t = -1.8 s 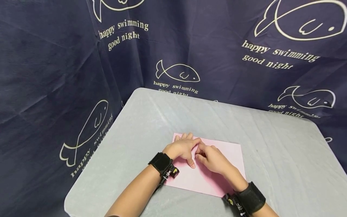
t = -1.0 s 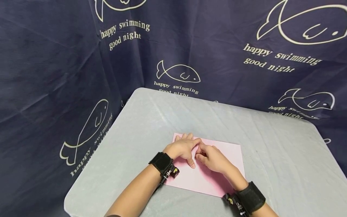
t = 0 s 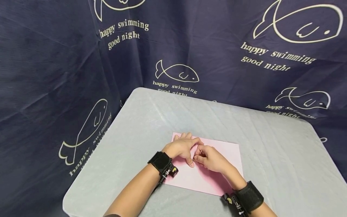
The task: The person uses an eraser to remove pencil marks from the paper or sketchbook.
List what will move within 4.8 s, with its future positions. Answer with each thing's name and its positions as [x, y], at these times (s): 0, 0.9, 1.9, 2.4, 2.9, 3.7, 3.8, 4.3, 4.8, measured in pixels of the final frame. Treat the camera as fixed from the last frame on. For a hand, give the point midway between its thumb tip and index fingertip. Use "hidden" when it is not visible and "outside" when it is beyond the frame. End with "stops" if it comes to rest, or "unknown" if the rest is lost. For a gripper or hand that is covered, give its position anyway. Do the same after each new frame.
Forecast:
small dark eraser: [201, 154] [207, 149] [204, 157] [206, 145] [204, 157] [207, 160] [208, 165] [205, 151] [211, 169]
right hand: [194, 160] [201, 152] [199, 162] [201, 149] [198, 162] [202, 165] [203, 170] [200, 155] [206, 174]

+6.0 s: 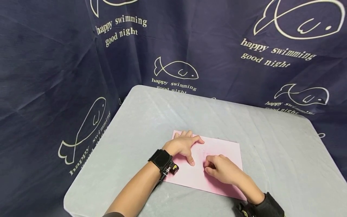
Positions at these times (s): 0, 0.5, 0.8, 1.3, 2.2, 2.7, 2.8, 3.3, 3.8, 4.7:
small dark eraser: [210, 165] [206, 158] [210, 166] [205, 158] [205, 145] [209, 163] [213, 162] [210, 163] [211, 163] [221, 166]
left hand: [197, 156] [197, 155] [198, 155] [197, 156] [196, 156] [198, 156] [198, 156] [202, 157] [203, 160] [201, 157]
right hand: [205, 170] [203, 162] [205, 171] [201, 162] [200, 149] [206, 168] [208, 168] [205, 168] [207, 168] [218, 172]

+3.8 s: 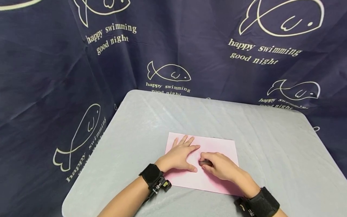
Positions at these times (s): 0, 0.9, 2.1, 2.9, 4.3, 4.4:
small dark eraser: [205, 163] [215, 165] [216, 166] [209, 164] [220, 164] [220, 165]
right hand: [201, 168] [212, 171] [215, 172] [207, 169] [217, 170] [219, 170]

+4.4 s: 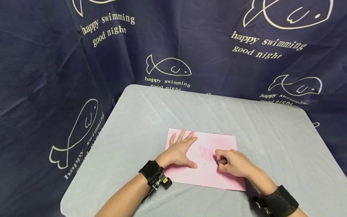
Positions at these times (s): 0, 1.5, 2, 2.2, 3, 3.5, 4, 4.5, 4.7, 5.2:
small dark eraser: [222, 162] [209, 156] [211, 159] [220, 161] [205, 156] [220, 159] [202, 155] [213, 157] [221, 158] [207, 154]
right hand: [220, 167] [205, 160] [208, 164] [217, 166] [202, 162] [218, 164] [198, 159] [211, 162] [218, 163] [203, 158]

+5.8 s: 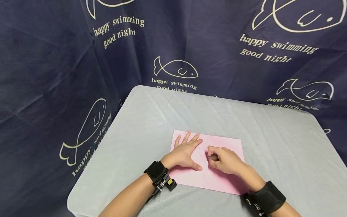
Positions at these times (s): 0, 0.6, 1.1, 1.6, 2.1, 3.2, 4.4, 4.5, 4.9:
small dark eraser: [213, 157] [225, 159] [207, 156] [226, 159] [223, 157] [224, 158] [216, 156] [221, 157] [226, 158]
right hand: [210, 163] [222, 162] [204, 160] [223, 164] [219, 161] [222, 163] [214, 161] [219, 162] [223, 162]

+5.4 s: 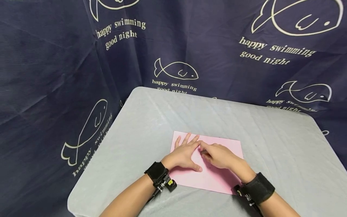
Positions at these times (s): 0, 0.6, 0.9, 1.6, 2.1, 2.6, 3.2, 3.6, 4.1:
small dark eraser: [205, 153] [221, 157] [225, 158] [206, 153] [220, 157] [217, 154] [207, 153] [226, 157] [217, 154]
right hand: [202, 155] [219, 162] [224, 163] [202, 157] [218, 163] [214, 156] [204, 157] [224, 162] [214, 156]

